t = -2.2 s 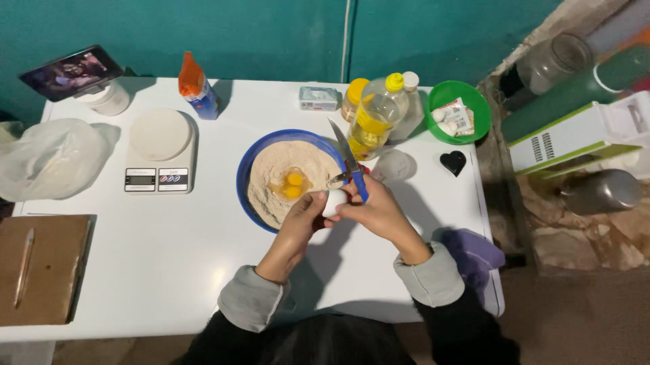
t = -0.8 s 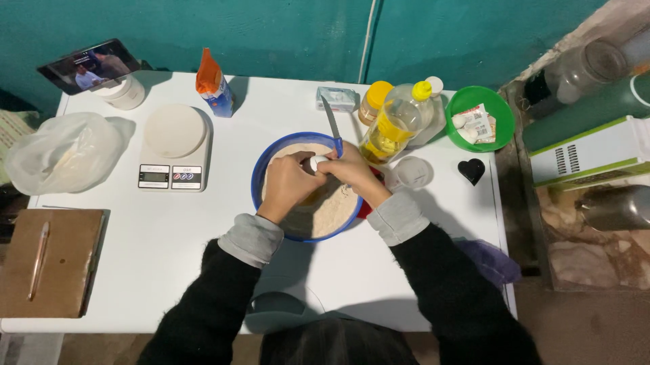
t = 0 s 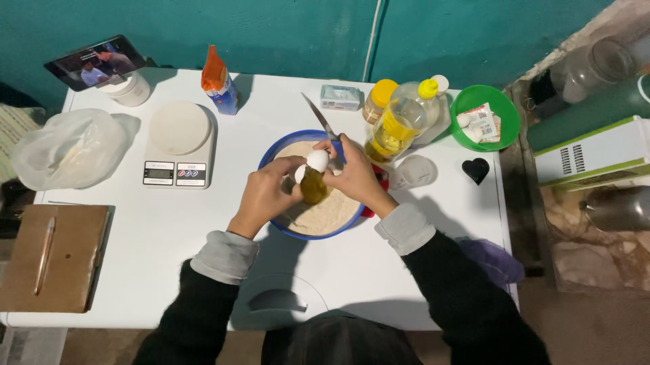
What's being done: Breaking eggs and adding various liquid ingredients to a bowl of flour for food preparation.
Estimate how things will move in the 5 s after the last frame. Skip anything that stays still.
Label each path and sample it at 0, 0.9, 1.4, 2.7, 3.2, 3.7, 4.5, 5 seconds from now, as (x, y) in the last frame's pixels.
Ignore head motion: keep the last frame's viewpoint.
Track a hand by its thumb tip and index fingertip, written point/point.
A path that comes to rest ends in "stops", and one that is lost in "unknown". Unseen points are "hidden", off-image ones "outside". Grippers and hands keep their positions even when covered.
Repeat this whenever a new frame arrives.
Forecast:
white egg: (316, 162) (328, 152) (330, 148) (328, 138) (325, 143) (318, 155) (319, 149) (466, 97)
blue-handled knife: (330, 132) (335, 136) (337, 133) (320, 118) (319, 122) (358, 112) (357, 130) (506, 109)
left hand: (298, 187)/(302, 160) (288, 176)/(302, 156) (292, 177)/(306, 155) (286, 166)/(300, 148) (284, 169)/(299, 148) (303, 183)/(302, 150) (290, 182)/(281, 148) (252, 226)/(252, 215)
right hand: (321, 172)/(324, 149) (344, 158)/(339, 137) (347, 155)/(334, 131) (345, 147)/(331, 123) (342, 149)/(328, 125) (334, 162)/(340, 139) (339, 158)/(351, 155) (480, 120)/(481, 108)

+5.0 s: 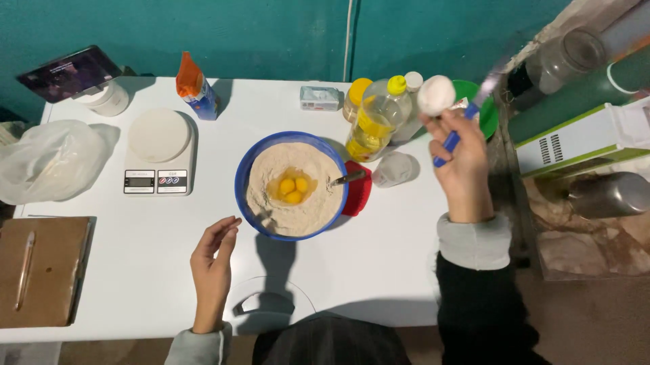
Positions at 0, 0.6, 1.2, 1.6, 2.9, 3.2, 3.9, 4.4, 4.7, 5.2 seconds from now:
white egg: (436, 95) (460, 134) hidden hidden hidden hidden hidden hidden hidden hidden
blue-handled knife: (473, 105) (499, 140) (495, 97) (453, 82) (412, 89) (385, 106) (371, 118) (396, 112) (403, 112) (395, 115)
left hand: (233, 232)/(234, 221) (258, 236)/(258, 224) (282, 247)/(287, 238) (294, 255)/(300, 247) (292, 255)/(300, 252) (293, 254)/(299, 251) (292, 255)/(299, 252) (286, 252)/(297, 251) (294, 249)/(300, 244) (354, 259)/(355, 249)
right hand: (449, 117)/(450, 105) (473, 136)/(478, 129) (477, 89)/(477, 89) (421, 81)/(432, 85) (404, 91)/(394, 99) (350, 118)/(357, 116) (341, 133)/(345, 136) (406, 113)/(392, 126) (414, 112)/(400, 131) (403, 117)/(388, 129)

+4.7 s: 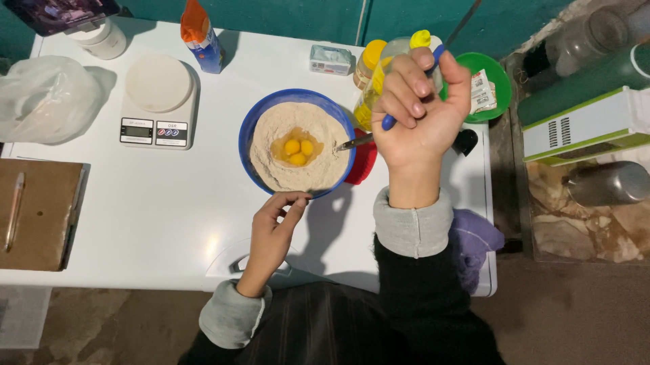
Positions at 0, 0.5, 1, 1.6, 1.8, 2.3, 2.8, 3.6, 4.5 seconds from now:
blue-handled knife: (439, 52) (432, 53) (436, 51) (427, 53) (418, 55) (399, 58) (407, 134) (408, 170) (414, 181)
left hand: (302, 201)/(308, 197) (368, 209)/(368, 201) (368, 217)/(365, 214) (283, 247)/(282, 249) (212, 294)/(218, 303) unknown
right hand: (450, 53)/(433, 74) (439, 57)/(422, 69) (441, 59)/(423, 76) (439, 60)/(422, 77) (430, 62)/(413, 80) (410, 68)/(393, 79) (408, 141)/(392, 148) (404, 188)/(422, 171) (414, 199)/(431, 184)

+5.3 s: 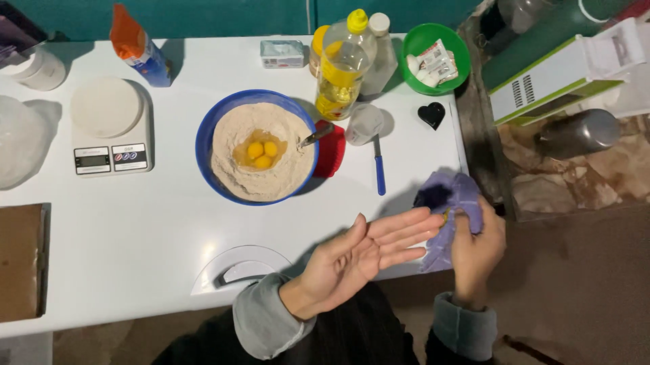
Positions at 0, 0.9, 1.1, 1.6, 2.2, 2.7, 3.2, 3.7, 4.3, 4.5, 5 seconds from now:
purple cloth: (450, 213) (451, 228) (451, 228) (451, 228) (451, 228) (451, 228) (441, 230) (453, 251) (421, 255) (443, 241) (464, 238)
left hand: (361, 213)/(427, 212) (343, 225)/(432, 236) (342, 223)/(432, 234) (327, 212)/(412, 214) (311, 208)/(388, 198) (298, 208)/(373, 192) (333, 197)/(363, 167) (416, 237)/(418, 225) (421, 246)/(426, 232) (423, 252)/(421, 207) (437, 290)/(452, 247)
right hand: (465, 212)/(479, 197) (448, 237)/(448, 229) (456, 229)/(456, 225) (597, 303)/(608, 288) (503, 264)/(509, 261) (487, 252)/(487, 263) (424, 236)/(438, 239) (416, 247)/(434, 232) (430, 232)/(425, 227) (461, 231)/(454, 209) (504, 236)/(480, 214)

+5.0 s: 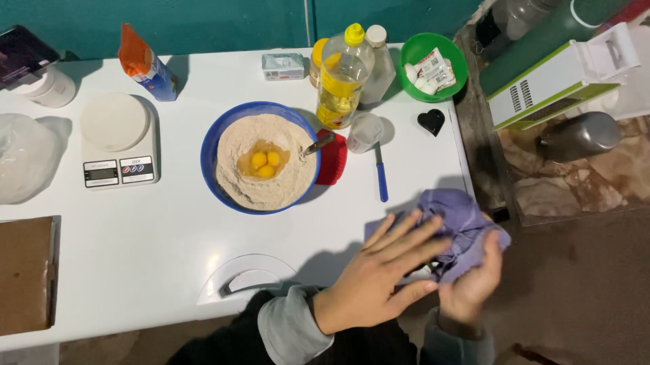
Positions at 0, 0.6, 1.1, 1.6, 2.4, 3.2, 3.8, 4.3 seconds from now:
purple cloth: (455, 233) (412, 229) (440, 232) (407, 216) stops
blue bowl of flour: (260, 157) (260, 157) (260, 157) (260, 157) (260, 157) (260, 157) (261, 157) (245, 156)
dark-handled metal spoon: (317, 145) (317, 145) (317, 145) (317, 145) (317, 145) (317, 145) (317, 145) (278, 115)
left hand: (433, 287)/(446, 245) (409, 252)/(420, 223) (289, 221)/(360, 192) (189, 220)/(268, 171) (141, 225)/(198, 167) (204, 223)/(199, 218) (200, 177)/(232, 175) (216, 198)/(212, 190)
right hand: (498, 233)/(475, 212) (413, 238)/(427, 215) (431, 226)/(456, 201) (461, 202)/(388, 144) (445, 172)/(349, 128) (305, 210)/(329, 181) (322, 146)/(313, 156) (280, 106)/(290, 101)

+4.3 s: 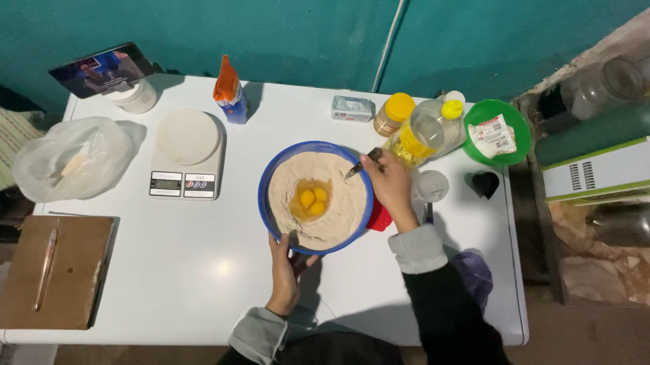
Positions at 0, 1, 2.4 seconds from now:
dark-handled metal spoon: (359, 166) (373, 214) (420, 220)
right hand: (361, 158)/(367, 153) (379, 233)/(383, 216) (412, 243)/(418, 234)

